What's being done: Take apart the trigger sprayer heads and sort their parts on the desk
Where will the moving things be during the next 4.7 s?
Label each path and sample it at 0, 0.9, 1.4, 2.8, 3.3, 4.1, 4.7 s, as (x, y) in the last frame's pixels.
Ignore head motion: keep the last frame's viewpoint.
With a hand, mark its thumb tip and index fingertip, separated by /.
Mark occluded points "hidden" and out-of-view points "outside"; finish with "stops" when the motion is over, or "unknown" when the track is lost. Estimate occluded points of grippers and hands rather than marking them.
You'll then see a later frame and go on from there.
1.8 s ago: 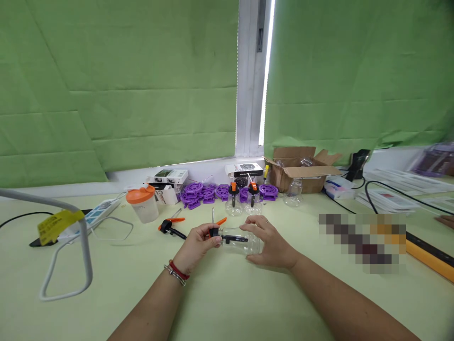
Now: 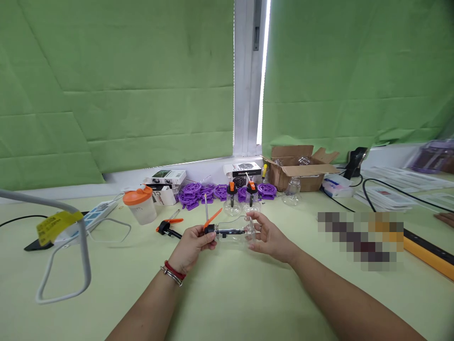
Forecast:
left hand: (217, 233)/(215, 233) (211, 226)/(212, 236) (216, 233)/(213, 234) (213, 225)/(214, 232) (214, 227)/(214, 234) (214, 225)/(212, 232) (211, 222)/(212, 232)
right hand: (251, 245)/(248, 216) (255, 244)/(245, 228) (250, 230)/(246, 228) (249, 249)/(243, 225) (245, 263)/(245, 226) (245, 260)/(244, 225) (250, 245)/(243, 228)

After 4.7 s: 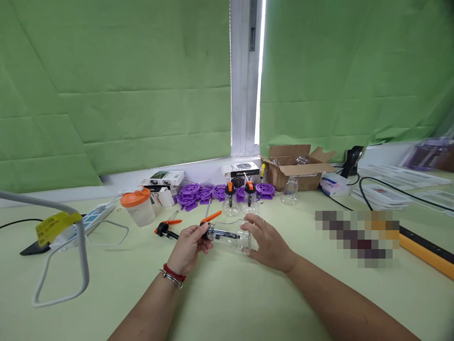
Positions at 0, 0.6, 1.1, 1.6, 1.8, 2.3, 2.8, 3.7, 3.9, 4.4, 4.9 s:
right hand: (248, 245)/(241, 228) (246, 251)/(241, 227) (242, 267)/(243, 231) (246, 260)/(243, 227) (246, 262)/(244, 227) (246, 253)/(242, 228) (244, 247)/(245, 213) (245, 255)/(243, 223) (244, 256)/(242, 224) (245, 231)/(242, 228) (250, 222)/(241, 226)

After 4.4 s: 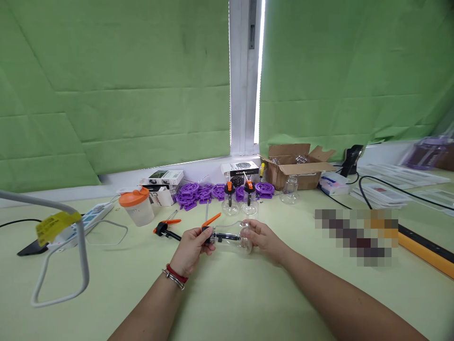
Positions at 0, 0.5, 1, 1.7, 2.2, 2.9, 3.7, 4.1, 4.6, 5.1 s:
right hand: (244, 230)/(241, 228) (249, 221)/(240, 226) (248, 223)/(242, 238) (247, 230)/(239, 223) (246, 239)/(244, 214) (245, 240)/(244, 212) (247, 234)/(243, 216) (245, 242)/(239, 220) (244, 230)/(240, 229) (244, 227)/(239, 231)

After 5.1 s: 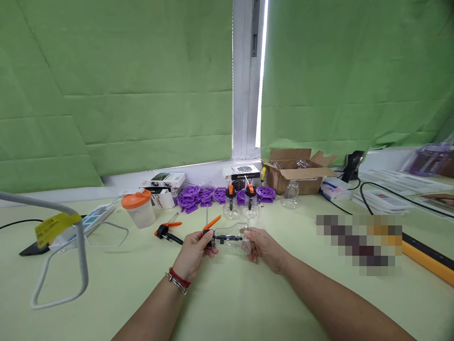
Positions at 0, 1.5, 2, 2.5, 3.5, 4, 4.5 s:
black and orange trigger sprayer head: (210, 235) (273, 196) (272, 195) (270, 191) stops
clear plastic bottle: (234, 239) (270, 214) (269, 213) (268, 208) stops
black and orange trigger sprayer head: (165, 232) (169, 232) (169, 233) (170, 233) (174, 230) (179, 225) (187, 228)
clear plastic bottle: (290, 196) (290, 196) (290, 196) (290, 196) (290, 195) (300, 189) (242, 226)
left hand: (216, 231)/(215, 240) (170, 229)/(168, 222) (174, 230)/(164, 226) (172, 226)/(166, 229) (177, 224)/(174, 232) (180, 220)/(181, 222) (187, 221)/(189, 224)
right hand: (245, 231)/(240, 236) (267, 220)/(272, 206) (268, 219)/(273, 204) (266, 214)/(272, 199) (282, 203)/(297, 199) (285, 197)/(308, 191) (258, 238)/(248, 212)

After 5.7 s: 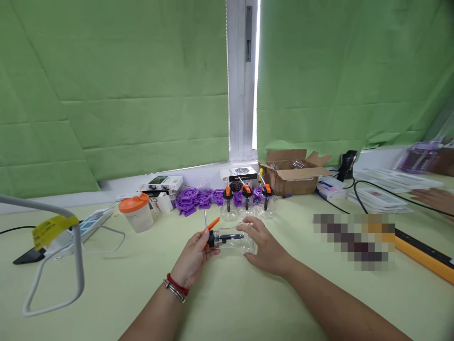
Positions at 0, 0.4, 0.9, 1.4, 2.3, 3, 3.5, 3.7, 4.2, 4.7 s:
left hand: (211, 229)/(215, 234) (214, 232)/(219, 237) (217, 240)/(219, 241) (221, 244)/(219, 245) (214, 239)/(216, 239) (221, 245)/(218, 244) (215, 238)/(215, 239) (215, 239)/(216, 239) (218, 241)/(218, 241) (220, 245)/(219, 244)
right hand: (253, 252)/(237, 231) (256, 252)/(237, 233) (247, 259)/(242, 223) (247, 232)/(244, 234) (247, 254)/(243, 217) (253, 225)/(252, 255) (245, 252)/(244, 216) (246, 250)/(242, 217) (247, 231)/(244, 241) (252, 225)/(249, 253)

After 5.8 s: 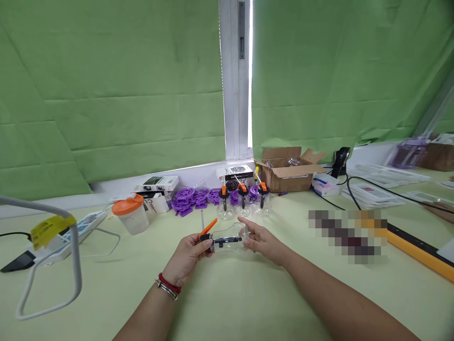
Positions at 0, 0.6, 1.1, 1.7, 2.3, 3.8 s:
right hand: (244, 240)/(239, 218) (245, 225)/(238, 236) (244, 235)/(241, 218) (243, 253)/(238, 219) (242, 253)/(237, 219) (239, 244)/(235, 219)

